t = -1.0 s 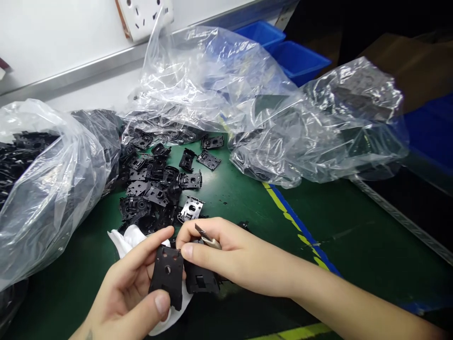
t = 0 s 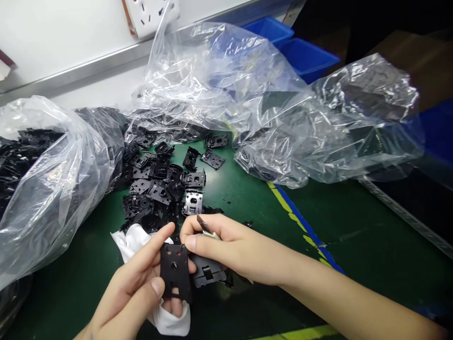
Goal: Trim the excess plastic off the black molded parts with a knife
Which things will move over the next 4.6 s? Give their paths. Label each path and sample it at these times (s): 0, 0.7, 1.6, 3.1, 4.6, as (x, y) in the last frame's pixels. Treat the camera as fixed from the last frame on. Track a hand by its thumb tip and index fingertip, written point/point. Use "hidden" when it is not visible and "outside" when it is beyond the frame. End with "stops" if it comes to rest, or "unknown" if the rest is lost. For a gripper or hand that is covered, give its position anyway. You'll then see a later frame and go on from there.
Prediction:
craft knife with cream handle: (213, 236) (216, 241) (214, 246) (216, 245) (217, 240)
black molded plastic plate: (175, 271) (178, 275) (180, 273) (180, 279) (184, 276)
left hand: (165, 267)/(168, 224) (170, 261)/(174, 230) (180, 264)/(182, 240) (171, 254)/(185, 239) (179, 268)/(191, 238)
right hand: (180, 239)/(192, 251) (176, 247)/(194, 259) (176, 260)/(193, 261) (180, 254)/(195, 266) (183, 253)/(192, 266)

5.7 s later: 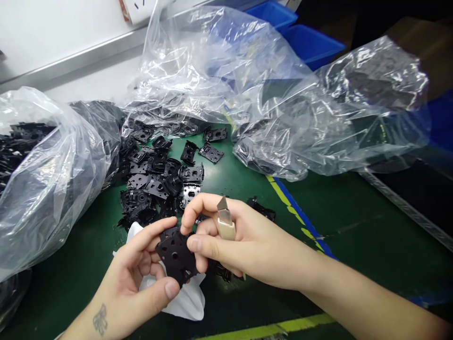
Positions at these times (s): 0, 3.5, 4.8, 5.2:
craft knife with cream handle: (226, 227) (224, 244) (223, 230) (229, 224)
black molded plastic plate: hidden hidden (155, 239) (188, 224)
left hand: (182, 277)/(173, 218) (114, 243)/(138, 234) (140, 244)/(150, 257) (140, 204)/(142, 182)
right hand: (179, 243)/(190, 230) (187, 201)/(186, 200) (177, 236)/(183, 229) (182, 215)/(198, 216)

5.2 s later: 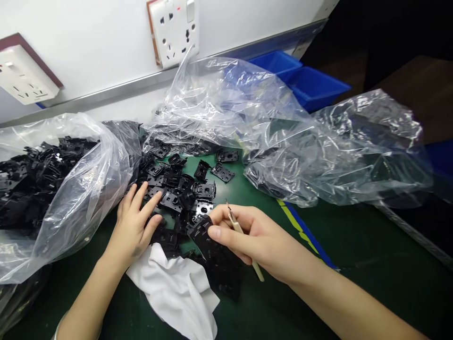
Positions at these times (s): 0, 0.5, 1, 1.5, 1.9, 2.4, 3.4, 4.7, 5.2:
craft knife with cream handle: (243, 240) (242, 237) (238, 242) (235, 250) (232, 253) (224, 248) (226, 249) (232, 263) (224, 258)
black molded plastic plate: (205, 236) (203, 232) (201, 233) (197, 242) (193, 246) (189, 250) (191, 256) (187, 255) hidden
black molded plastic plate: hidden (145, 212) (148, 224) (165, 251) (168, 256) (177, 276) (176, 288) (158, 253) (96, 265)
left hand: (157, 213)/(160, 194) (147, 215)/(147, 202) (158, 226)/(148, 201) (171, 228)/(174, 236) (188, 247)/(188, 256) (189, 247)/(199, 268) (193, 253)/(199, 276) (176, 239)/(172, 269) unknown
right hand: (200, 227)/(213, 230) (206, 224)/(214, 228) (197, 228)/(214, 229) (194, 234)/(213, 241) (191, 242)/(211, 248) (190, 244)/(206, 250) (193, 241)/(206, 254) (192, 257)/(204, 252) unknown

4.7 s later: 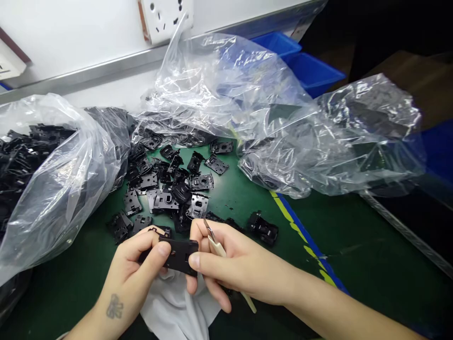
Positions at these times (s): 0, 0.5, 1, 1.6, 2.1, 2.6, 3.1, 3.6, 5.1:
craft knife with cream handle: (226, 263) (218, 258) (208, 253) (215, 260) (215, 256) (213, 264) (205, 262) (227, 259) (224, 248)
black molded plastic plate: (147, 254) (69, 279) hidden (146, 265) (149, 265) (182, 307) (182, 309) (171, 288) (143, 258)

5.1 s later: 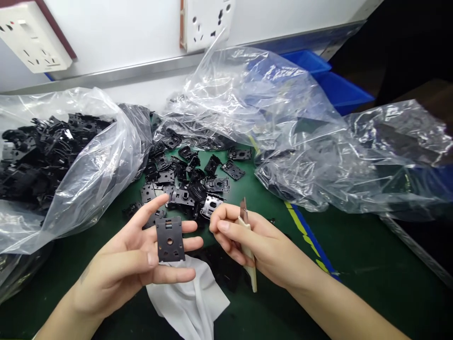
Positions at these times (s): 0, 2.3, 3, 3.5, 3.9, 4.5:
craft knife with cream handle: (247, 242) (234, 261) (242, 260) (234, 253) (244, 250) (231, 260)
black molded plastic plate: hidden hidden (126, 221) (188, 263) (197, 245) (188, 254)
left hand: (161, 241)/(170, 197) (114, 236)/(138, 215) (132, 223)/(142, 212) (196, 293)/(183, 206) (189, 275)/(185, 215) (191, 245)/(179, 248)
right hand: (211, 217)/(215, 227) (201, 229)/(203, 242) (205, 233)/(209, 243) (195, 274)/(191, 241) (198, 268)/(206, 231) (190, 275)/(201, 245)

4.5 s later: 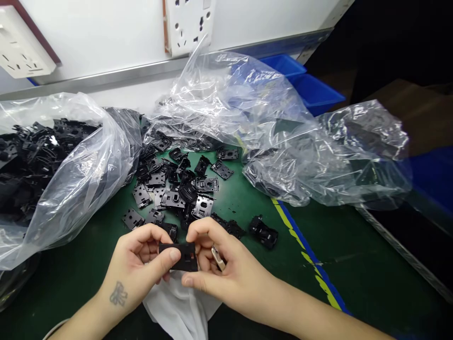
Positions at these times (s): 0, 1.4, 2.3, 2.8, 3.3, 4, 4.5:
craft knife with cream handle: (219, 260) (222, 253) (217, 255) (219, 260) (227, 246) (231, 238) (223, 254)
white cloth: (180, 304) (180, 304) (180, 304) (180, 304) (180, 304) (183, 301) (183, 274)
black molded plastic plate: hidden hidden (176, 260) (178, 261) (187, 246) (192, 229) (182, 240)
left hand: (181, 247)/(170, 251) (134, 219)/(137, 199) (168, 238)/(173, 234) (175, 244)/(184, 235) (162, 239)/(167, 213) (162, 259)/(162, 270) (169, 252)/(165, 251)
right hand: (180, 277)/(190, 247) (195, 230)/(200, 231) (179, 263)/(194, 262) (184, 265)/(206, 272) (194, 248)/(212, 258) (199, 230)/(215, 242) (191, 250)/(206, 263)

